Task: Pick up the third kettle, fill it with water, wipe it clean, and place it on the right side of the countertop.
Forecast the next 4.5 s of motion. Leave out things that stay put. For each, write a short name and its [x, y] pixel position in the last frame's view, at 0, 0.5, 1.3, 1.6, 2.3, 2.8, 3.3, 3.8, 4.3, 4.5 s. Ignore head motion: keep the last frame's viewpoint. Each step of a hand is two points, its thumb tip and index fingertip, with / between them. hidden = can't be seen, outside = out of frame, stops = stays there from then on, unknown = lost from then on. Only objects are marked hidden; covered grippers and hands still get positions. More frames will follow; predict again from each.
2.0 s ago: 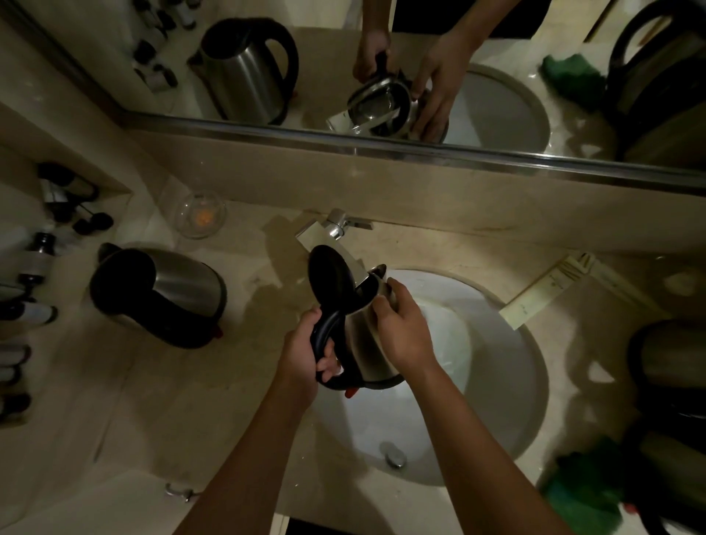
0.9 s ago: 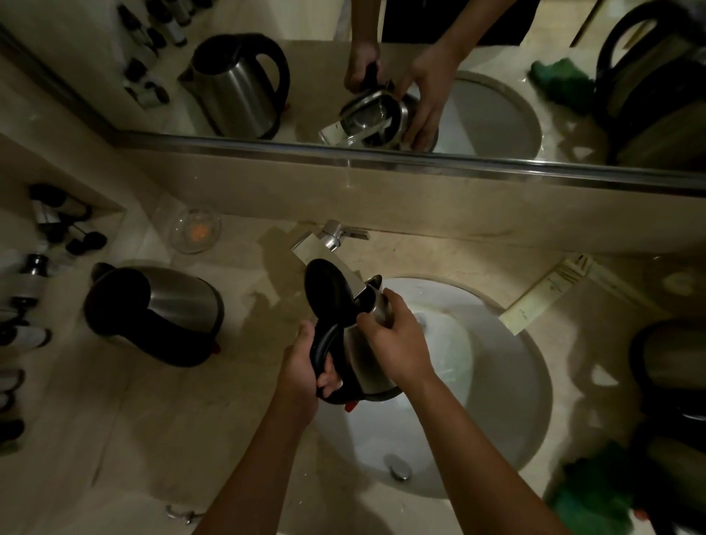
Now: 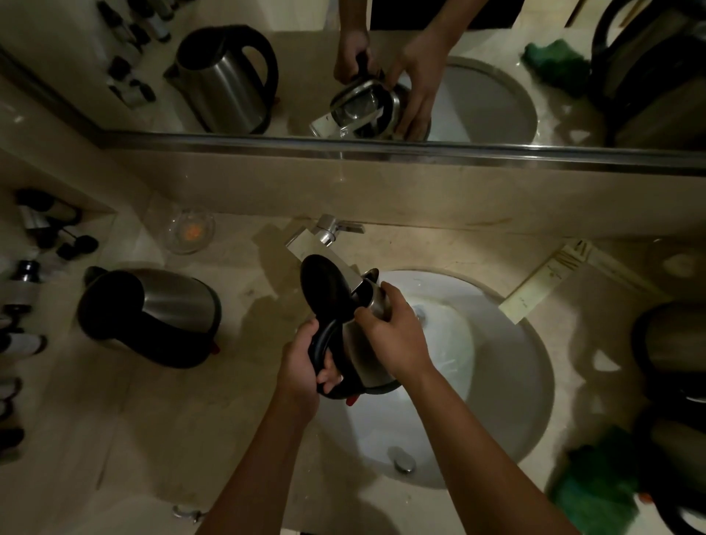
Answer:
steel kettle with black handle: [355, 343] [356, 343] [356, 344] [357, 344] [357, 343] [358, 344] [358, 344] [358, 343] [360, 345] [363, 360]
left hand: [316, 323]/[326, 363] [317, 325]/[328, 363] [320, 326]/[327, 365] [320, 328]/[327, 364] [320, 327]/[326, 366] [318, 328]/[330, 364] [321, 329]/[330, 361] [321, 330]/[332, 363] [324, 332]/[334, 372] [331, 347]/[340, 390]
right hand: [356, 306]/[362, 290] [357, 307]/[364, 291] [357, 306]/[367, 287] [358, 308]/[366, 299] [360, 311]/[370, 286] [361, 313]/[370, 296] [361, 310]/[371, 283] [368, 310]/[372, 286] [361, 306]/[363, 303] [365, 303]/[365, 316]

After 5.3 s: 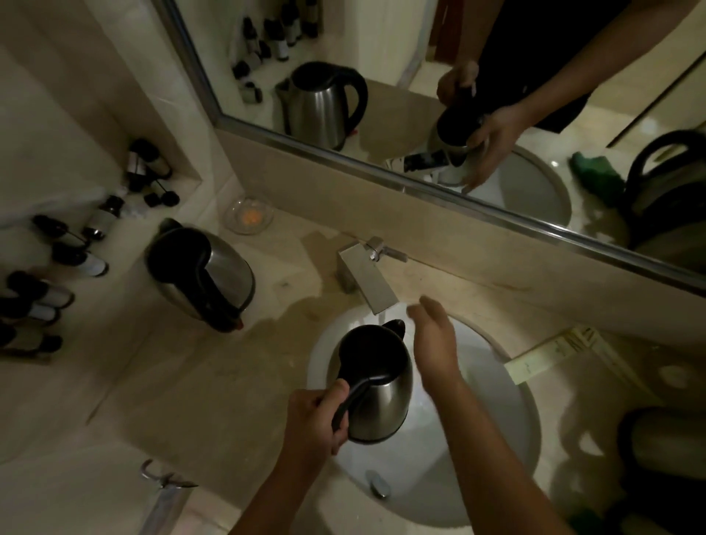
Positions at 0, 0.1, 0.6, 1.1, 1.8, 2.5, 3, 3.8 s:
steel kettle with black handle: [373, 381] [365, 382] [333, 391] [388, 463] outside outside hidden hidden
green cloth: [585, 522] [585, 522] [585, 522] [585, 522] outside outside outside hidden
left hand: [348, 383]/[341, 430] [335, 382]/[331, 435] [299, 388]/[295, 447] [360, 430]/[343, 507] outside outside unknown
right hand: [410, 308]/[420, 295] [405, 273]/[420, 255] [386, 285]/[389, 257] [486, 493]/[504, 459] outside unknown

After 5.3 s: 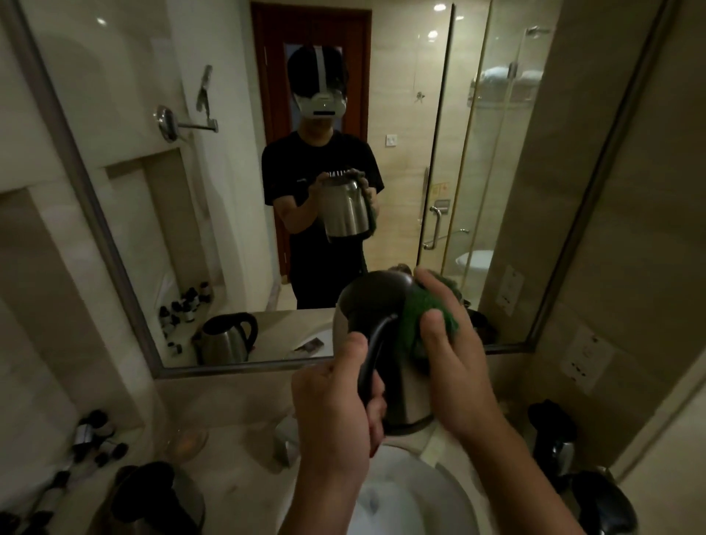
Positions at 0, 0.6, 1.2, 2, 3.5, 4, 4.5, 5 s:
steel kettle with black handle: [384, 347] [377, 319] [361, 345] [349, 401] [305, 464] [320, 483] [312, 453] [297, 445]
green cloth: [426, 318] [433, 319] [401, 366] [382, 353] [380, 441] [370, 482] [358, 533] [369, 427]
left hand: [362, 336]/[388, 393] [350, 292]/[382, 351] [326, 328]/[358, 379] [315, 382]/[331, 431] [287, 456]/[311, 489] [280, 465]/[300, 507] [291, 460]/[308, 496] [309, 462]/[316, 506]
right hand: [427, 307]/[414, 268] [436, 316]/[431, 273] [385, 384]/[397, 325] [392, 342]/[372, 311] [380, 417]/[350, 429] unknown

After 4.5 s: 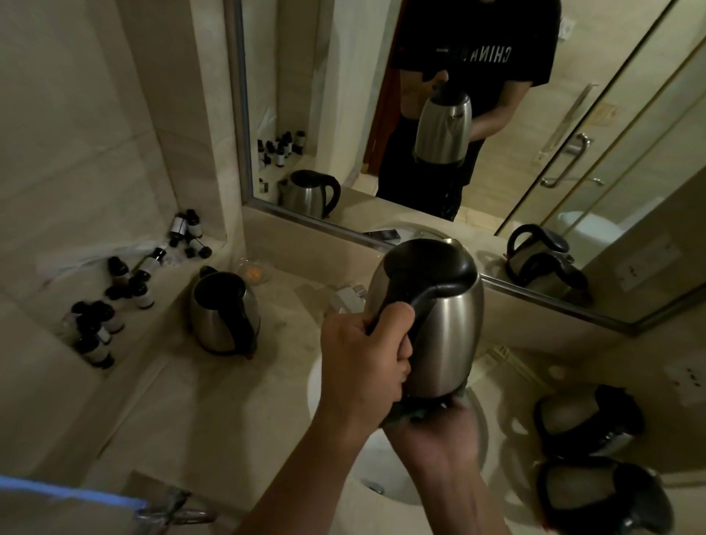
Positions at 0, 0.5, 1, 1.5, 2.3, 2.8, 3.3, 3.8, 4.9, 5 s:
steel kettle with black handle: [427, 320] [410, 305] [372, 304] [370, 322] [360, 321] [369, 292] [374, 291] [403, 339] [433, 347] [435, 330]
green cloth: [419, 409] [470, 326] [411, 254] [426, 266] hidden hidden [443, 285] [371, 282] [463, 339] [471, 343]
left hand: [411, 316]/[400, 357] [422, 327]/[412, 370] [385, 318]/[370, 365] [359, 315]/[346, 359] [300, 289]/[307, 342] [345, 298]/[349, 344] [371, 312]/[368, 360] [402, 349]/[379, 398] [380, 336]/[361, 367] [375, 316]/[355, 346]
right hand: [432, 375]/[403, 353] [493, 316]/[450, 304] [409, 241]/[387, 249] [429, 241]/[404, 248] [392, 300]/[382, 304] unknown

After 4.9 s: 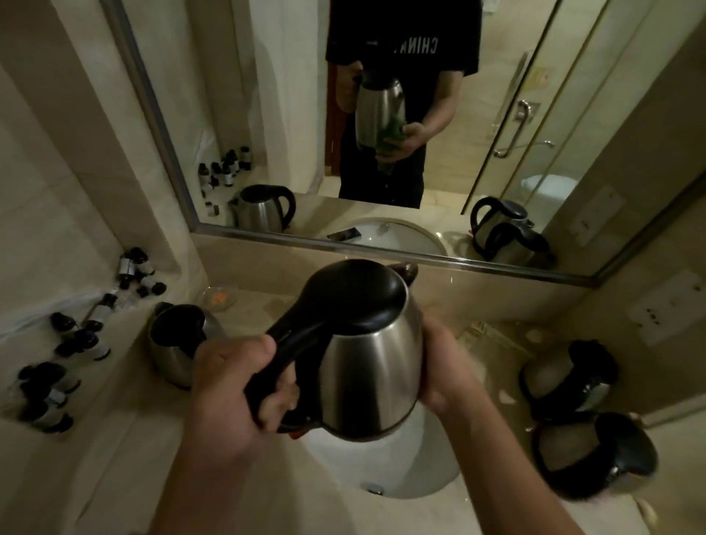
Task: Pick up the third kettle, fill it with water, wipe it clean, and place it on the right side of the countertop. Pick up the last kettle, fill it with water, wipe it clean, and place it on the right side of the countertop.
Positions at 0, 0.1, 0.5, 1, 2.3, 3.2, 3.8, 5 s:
steel kettle with black handle: [355, 347] [348, 330] [376, 296] [376, 311] [516, 426] [508, 381] stops
green cloth: [410, 327] [419, 330] [425, 316] [438, 290] [554, 396] [540, 371] [533, 455] hidden
left hand: [283, 350]/[290, 381] [263, 333]/[279, 361] [308, 285]/[325, 329] [344, 310]/[351, 359] [528, 432]/[519, 449] [529, 396]/[530, 418] [513, 457]/[501, 421] [207, 345]/[205, 346]

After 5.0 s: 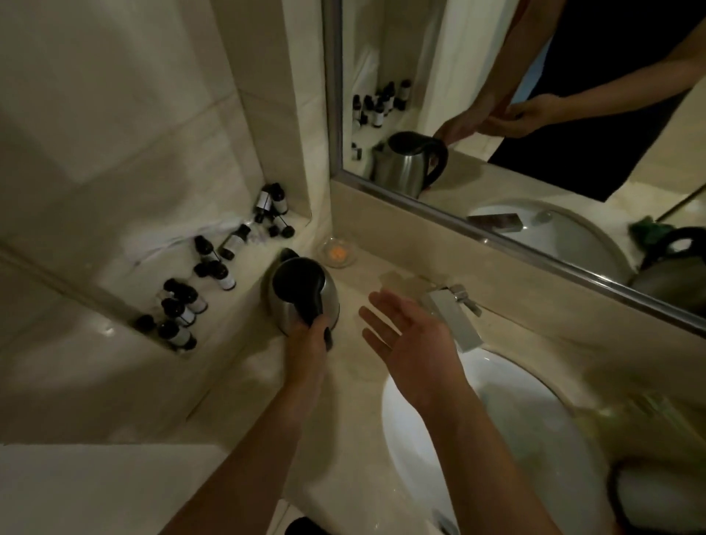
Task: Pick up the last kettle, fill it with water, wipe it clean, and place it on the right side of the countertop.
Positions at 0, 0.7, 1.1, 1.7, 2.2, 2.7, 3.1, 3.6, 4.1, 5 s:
steel kettle with black handle: [303, 293] [371, 396] [422, 428] [431, 427] [438, 418] [442, 406] stops
left hand: [323, 316]/[320, 314] [335, 365]/[346, 397] [402, 378]/[410, 413] [412, 369]/[419, 389] [421, 361]/[427, 377] [427, 360]/[429, 384] [427, 362]/[434, 385] [428, 358]/[436, 385] [432, 359]/[437, 383] [438, 363]/[440, 391]
right hand: [396, 305]/[379, 294] [427, 327]/[418, 311] [475, 344]/[462, 313] [486, 321]/[474, 310] [484, 315]/[482, 307] [513, 365]/[502, 360] [495, 370]/[495, 355] [495, 370]/[497, 356] stops

